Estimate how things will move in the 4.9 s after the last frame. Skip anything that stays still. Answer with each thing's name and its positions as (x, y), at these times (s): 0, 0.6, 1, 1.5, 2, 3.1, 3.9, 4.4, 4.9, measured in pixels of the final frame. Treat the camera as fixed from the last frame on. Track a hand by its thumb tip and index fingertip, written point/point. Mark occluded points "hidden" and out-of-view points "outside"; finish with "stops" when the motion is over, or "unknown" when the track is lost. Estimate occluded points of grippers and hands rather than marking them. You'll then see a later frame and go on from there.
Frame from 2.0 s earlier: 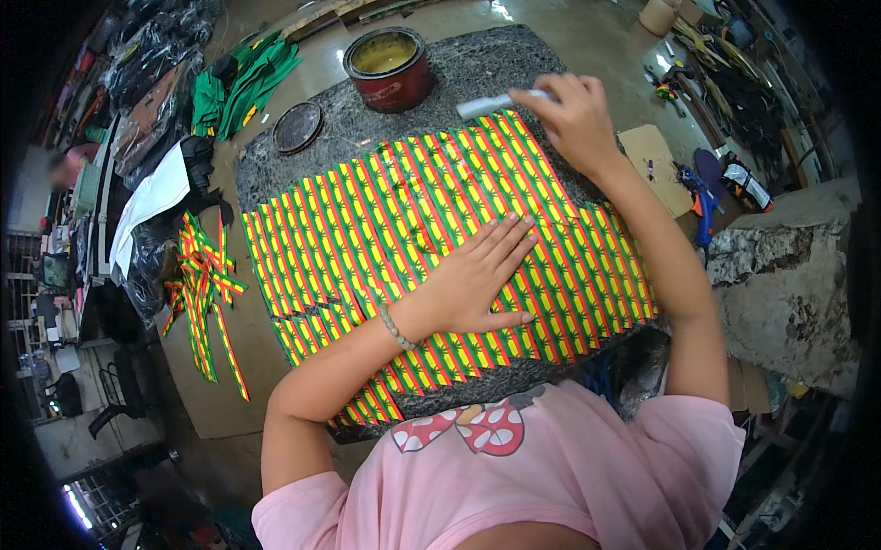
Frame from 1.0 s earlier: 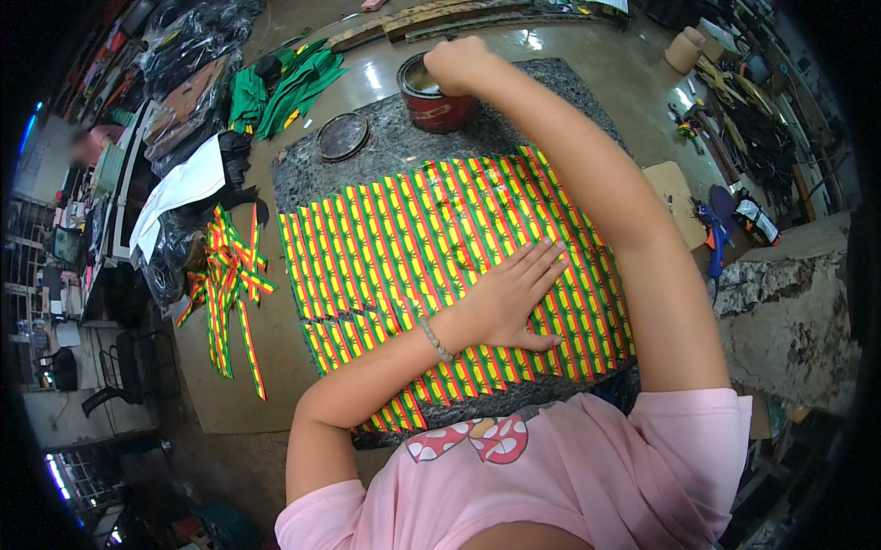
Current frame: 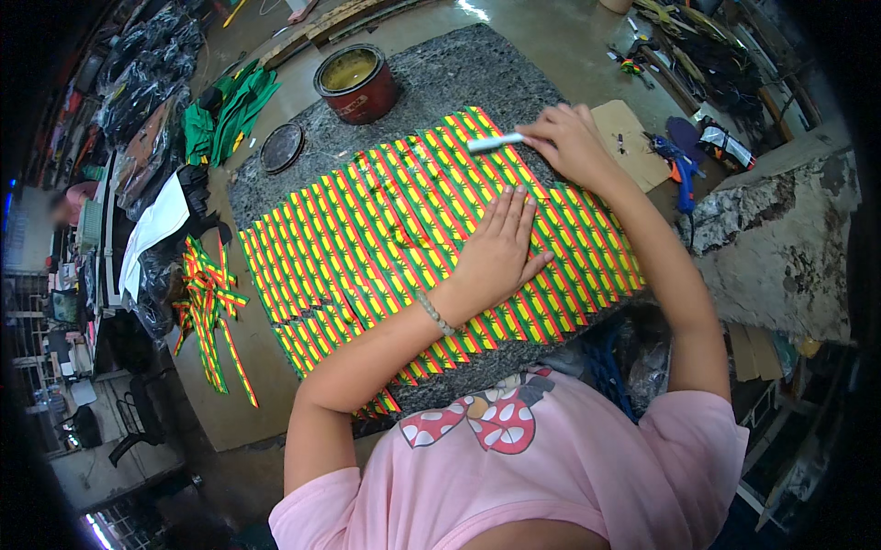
white glue toothbrush: (502, 140) (501, 147) (500, 105) (465, 89) (512, 118) (474, 102) (345, 56) (356, 84) (372, 124)
left hand: (550, 256)/(529, 200) (552, 257)/(528, 200) (552, 256)/(528, 198) (551, 256)/(528, 198) (552, 259)/(528, 200) (556, 261)/(530, 201) (565, 248)/(534, 199) (489, 330)/(479, 272) (384, 251)/(382, 232)
right hand: (528, 141)/(522, 134) (523, 145)/(518, 142) (523, 104)/(517, 98) (484, 87)/(481, 85) (532, 115)/(530, 112) (498, 101)/(494, 98) (357, 47)/(357, 41) (364, 66)/(363, 56) (395, 121)/(386, 135)

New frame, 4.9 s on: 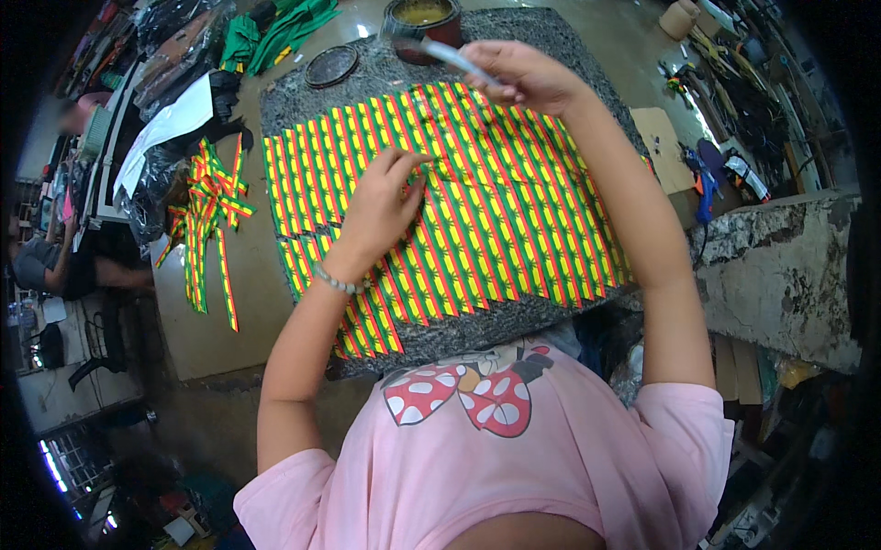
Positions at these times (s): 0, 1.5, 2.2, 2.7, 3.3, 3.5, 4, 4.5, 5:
white glue toothbrush: (447, 55) (499, 202) (490, 201) (474, 112) (519, 117) (517, 141) (551, 131) outside outside
left hand: (421, 181)/(424, 162) (424, 278)/(424, 261) (428, 289)/(431, 277) (410, 283)/(413, 271) (414, 274)/(414, 251) (464, 220)/(465, 187) (470, 212)/(470, 178) (448, 209)/(445, 177) (277, 207)/(269, 186)
right hand: (472, 57)/(457, 69) (524, 189)/(511, 183) (517, 190)/(501, 190) (505, 108)/(492, 105) (544, 126)/(541, 133) (520, 157)/(519, 154) (558, 146)/(552, 151) outside outside

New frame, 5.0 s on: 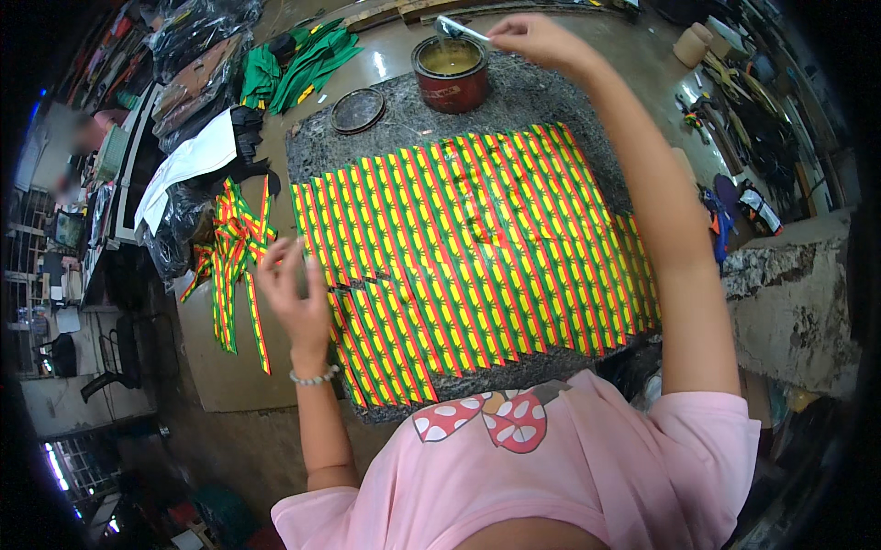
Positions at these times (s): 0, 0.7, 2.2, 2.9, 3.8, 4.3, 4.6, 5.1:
white glue toothbrush: (465, 30) (535, 185) (572, 217) (576, 185) (566, 218) (469, 45) (457, 53) (542, 62)
left hand: (311, 260)/(302, 239) (256, 270)/(253, 257) (259, 267)/(256, 256) stops
right hand: (488, 43)/(485, 41) (553, 183)/(551, 179) (591, 219)/(587, 213) (590, 184)/(593, 179) (589, 219)/(587, 213) (498, 45)/(502, 40) (478, 44)/(473, 35) (550, 61)/(528, 81)

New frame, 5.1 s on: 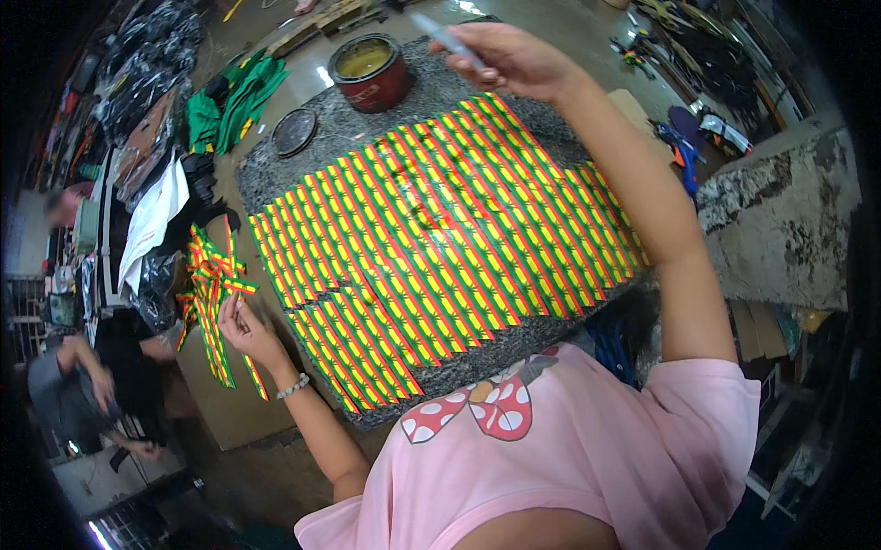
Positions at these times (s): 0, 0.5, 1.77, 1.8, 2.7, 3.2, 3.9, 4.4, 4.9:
white glue toothbrush: (446, 39) (512, 136) (567, 193) (563, 186) (541, 136) (531, 119) (586, 224) (723, 230) (699, 239)
round dark can lid: (293, 132) (293, 132) (293, 132) (293, 132) (293, 132) (293, 132) (290, 131) (278, 86) (368, 52)
left hand: (239, 302)/(235, 292) (234, 301)/(229, 290) (232, 300)/(227, 291) (231, 300)/(227, 290) (228, 304)/(225, 297) (233, 295)/(228, 286) (300, 148)/(263, 119) (277, 84)/(274, 73) (397, 61)/(370, 40)
right hand: (452, 35)/(438, 61) (527, 126)/(536, 122) (575, 175)/(583, 168) (577, 178)/(585, 171) (562, 128)/(572, 123) (549, 114)/(551, 110) (600, 217)/(604, 214) (718, 243)/(697, 238) (698, 251)/(678, 246)

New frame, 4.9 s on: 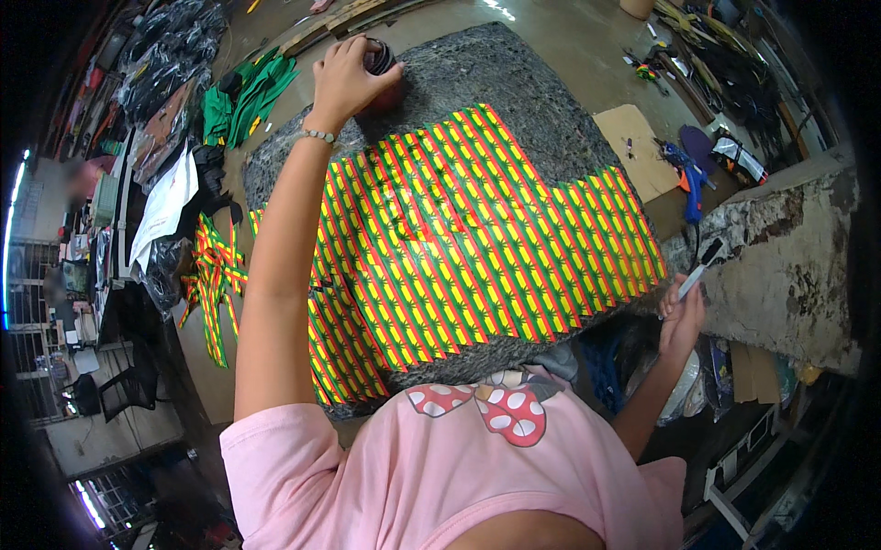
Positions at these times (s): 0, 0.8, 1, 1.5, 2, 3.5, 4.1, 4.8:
white glue toothbrush: (699, 271) (688, 266) (689, 273) (690, 274) (692, 198) (310, 62) stops
round dark can lid: (369, 58) (355, 47) (308, 32) (303, 51) (290, 62) stops
red glue can: (377, 88) (363, 77) (313, 50) (313, 67) (304, 74) stops
red, yellow and green ribbon strip: (244, 353) (244, 353) (244, 353) (244, 353) (244, 353) (244, 353) (237, 314) (241, 313)
left hand: (396, 68)/(372, 46) (385, 58)/(372, 30) (331, 25)/(308, 8) (311, 35)/(292, 23) (210, 336)/(209, 325) (310, 386)/(297, 368) (239, 313)/(231, 318) (243, 318)/(238, 321)
right hand: (696, 283)/(676, 275) (689, 278)/(669, 270) (690, 283)/(668, 274) (690, 283)/(666, 272) (704, 167)/(687, 159) (659, 202)/(664, 191) (667, 251)/(684, 231) (660, 257)/(678, 240)

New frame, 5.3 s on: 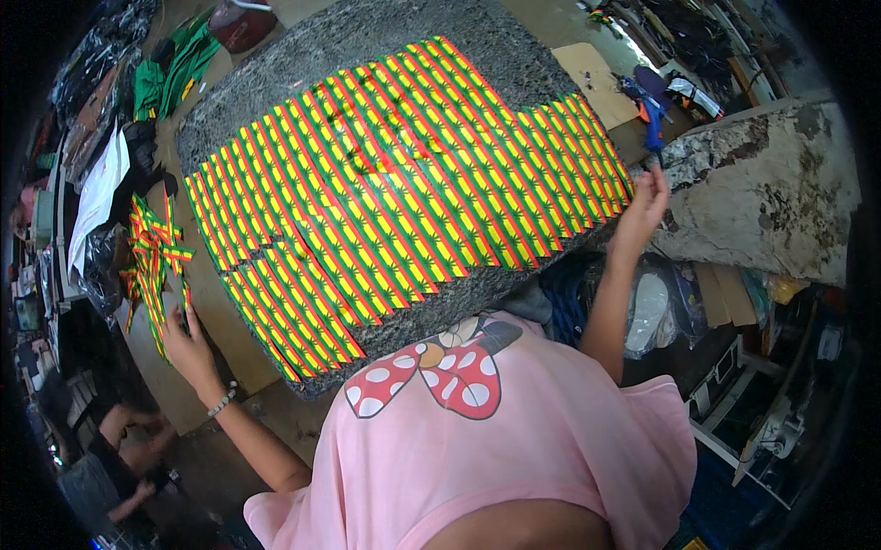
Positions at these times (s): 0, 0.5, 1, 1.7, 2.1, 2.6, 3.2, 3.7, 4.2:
red, yellow and green ribbon strip: (187, 305) (189, 339) stops
pair of red, yellow and green ribbon strips: (260, 329) (260, 329) (260, 329) (270, 335) (256, 351) (193, 428) (230, 280) (233, 279) (231, 300)
left hand: (186, 309)/(176, 309) (229, 318)/(219, 306) (242, 280)/(230, 271) (248, 291)/(213, 266) (241, 309)/(216, 281) (171, 418)/(170, 386) (262, 271)/(237, 268) (263, 272)/(233, 266) (257, 283)/(239, 271)
right hand: (644, 178)/(652, 166) (543, 129)/(533, 118) (259, 267)/(249, 264) (242, 279)/(238, 272) (223, 323)/(222, 313) (254, 258)/(265, 248) (272, 257)/(273, 245) (271, 256)/(266, 250) (264, 260)/(264, 254)

